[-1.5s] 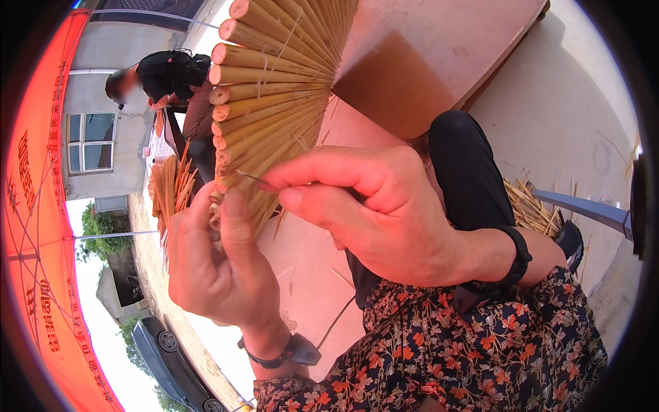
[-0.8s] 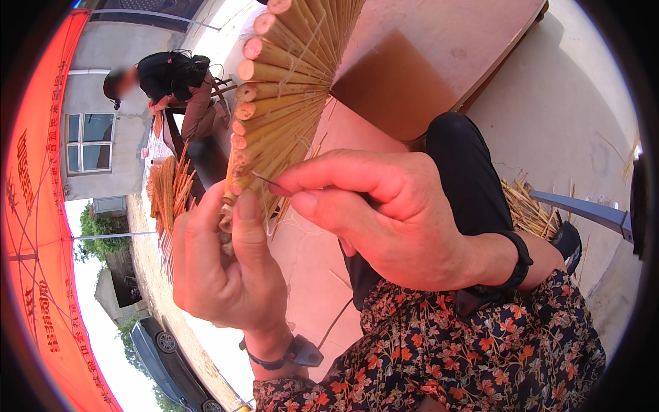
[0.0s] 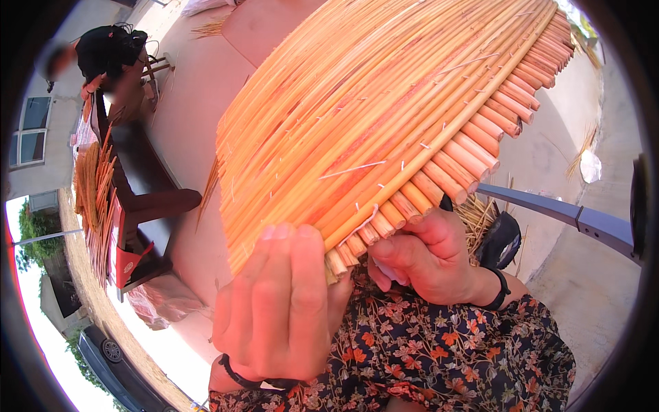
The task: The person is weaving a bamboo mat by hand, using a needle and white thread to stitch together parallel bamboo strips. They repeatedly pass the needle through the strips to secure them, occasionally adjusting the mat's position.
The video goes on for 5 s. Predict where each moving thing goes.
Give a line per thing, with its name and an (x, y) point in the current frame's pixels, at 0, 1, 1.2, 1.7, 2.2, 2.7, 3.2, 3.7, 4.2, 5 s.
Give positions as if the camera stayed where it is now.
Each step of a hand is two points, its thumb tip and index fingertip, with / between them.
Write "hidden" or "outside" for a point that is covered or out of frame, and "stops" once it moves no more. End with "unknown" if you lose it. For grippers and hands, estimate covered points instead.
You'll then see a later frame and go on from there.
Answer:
bamboo mat: (366, 108) (348, 129) (349, 130) (346, 122) (348, 127) (348, 134) (345, 147) (336, 156) (343, 149) (358, 144)
left hand: (330, 257)/(302, 228) (329, 261)/(315, 234) (332, 263)/(320, 235) (335, 262)/(324, 232) (336, 264)/(327, 235) (339, 268)/(323, 241) (352, 292)/(328, 255) (351, 295)/(327, 262) (336, 284)/(317, 255) (335, 267)/(333, 238)
right hand: (377, 246)/(359, 240) (383, 242)/(373, 242) (389, 244)/(376, 224) (397, 247)/(379, 227) (389, 241)/(369, 208) (386, 251)/(373, 237) (383, 269)/(387, 294) (380, 283)/(367, 298) (379, 283)/(360, 303) (386, 250)/(361, 214)

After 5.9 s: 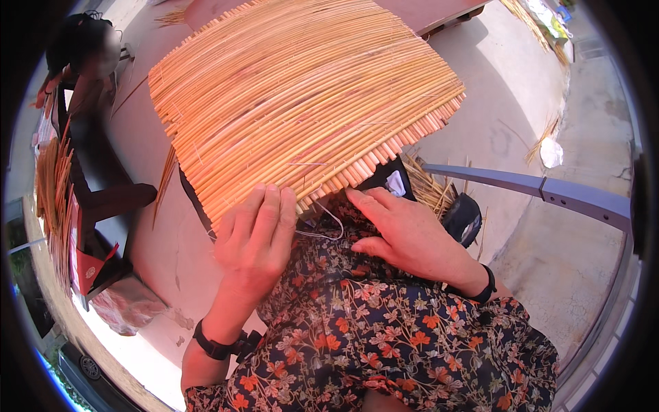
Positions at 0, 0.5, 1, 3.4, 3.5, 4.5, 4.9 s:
needle with white thread: hidden (311, 173) (278, 129) hidden hidden (318, 141) (313, 164)
left hand: (287, 215)/(286, 190) (302, 187)/(300, 176) (283, 134)/(277, 137) (109, 55)/(104, 49) (129, 58)/(123, 48) (285, 174)/(277, 172) (289, 163)/(287, 165)
right hand: (359, 236)/(353, 200) (330, 169)/(327, 159) (328, 175)/(325, 166) (317, 100)/(323, 111) (320, 99)/(326, 110) (332, 148)/(332, 149) (338, 189)/(327, 182)

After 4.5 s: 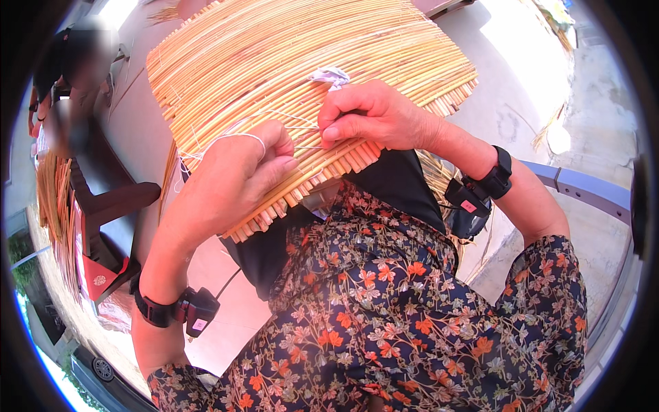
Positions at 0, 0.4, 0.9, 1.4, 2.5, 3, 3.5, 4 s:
bamboo mat: (301, 84) (301, 84) (301, 84) (301, 84) (302, 92) (302, 92) (309, 100) (310, 100)
needle with white thread: (314, 132) (311, 156) (309, 159) (325, 89) (325, 149) (348, 55) (314, 178) (313, 178)
left hand: (281, 169)/(273, 167) (285, 157)/(282, 159) (290, 143)/(286, 152) (101, 187)/(102, 196) (257, 216)/(273, 199) (261, 193)/(265, 184) stops
right hand: (330, 138)/(330, 139) (339, 182)/(327, 175) (335, 180)/(333, 176) (332, 86)/(327, 96) (334, 147)/(326, 142) (358, 71)/(346, 64) (334, 175)/(317, 171) (330, 173)/(337, 175)

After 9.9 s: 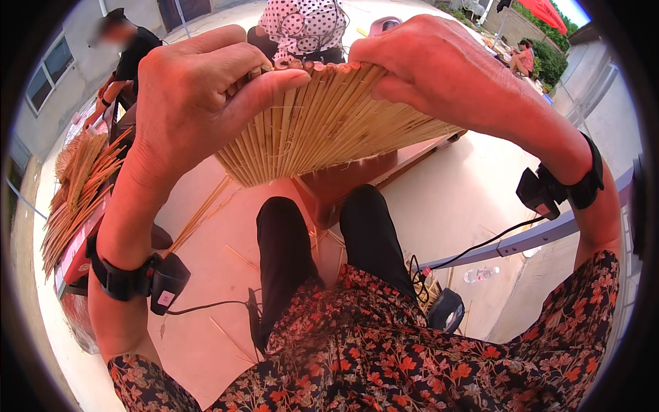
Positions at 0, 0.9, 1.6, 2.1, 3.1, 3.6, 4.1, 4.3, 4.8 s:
bamboo mat: (324, 124) (343, 172) (338, 170) (334, 175) (325, 166) (325, 169) (327, 172) (329, 173) (361, 152)
needle with white thread: hidden hidden hidden hidden (391, 227) (372, 219) (420, 225) (423, 225) (394, 223)
left hand: (283, 81)/(259, 71) (323, 240)/(309, 226) (324, 247)/(298, 231) (322, 241)/(298, 225) (295, 238)/(273, 221) (296, 239)/(279, 225) (312, 242)/(283, 226) (311, 243)/(283, 228) (290, 229)/(285, 215)
right hand: (381, 83)/(364, 56) (352, 244)/(347, 241) (332, 243)/(334, 254) (326, 249)/(326, 252) (407, 204)/(404, 212) (377, 209)/(370, 212) (421, 215)/(423, 220) (419, 224)/(421, 225) (323, 212)/(318, 220)

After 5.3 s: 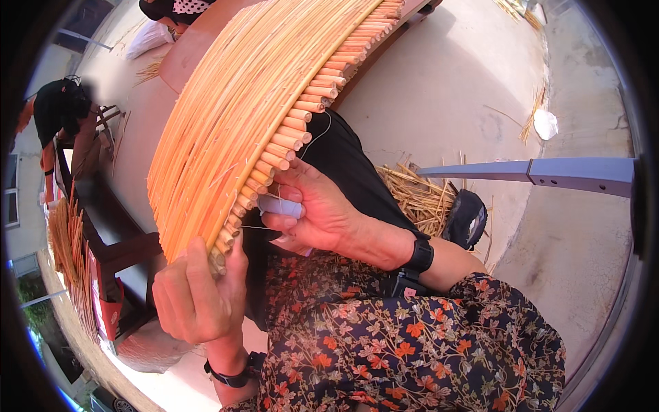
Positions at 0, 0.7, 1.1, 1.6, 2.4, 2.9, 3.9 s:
bamboo mat: (252, 108) (120, 169) (108, 158) (108, 154) (105, 158) (108, 157) (227, 168)
needle with white thread: (278, 191) (178, 203) (113, 253) (103, 251) (98, 260) (102, 264) hidden
left hand: (225, 231)/(199, 233) (112, 244)/(95, 256) (88, 264)/(76, 267) (81, 266)/(76, 266) (84, 274)/(78, 269) (94, 275)/(83, 272) (270, 279)/(221, 278)
right hand: (277, 163)/(288, 165) (189, 197)/(183, 195) (127, 248)/(125, 254) (132, 255)/(128, 249) (131, 269)/(111, 254) (135, 274)/(118, 263) (289, 262)/(278, 259)

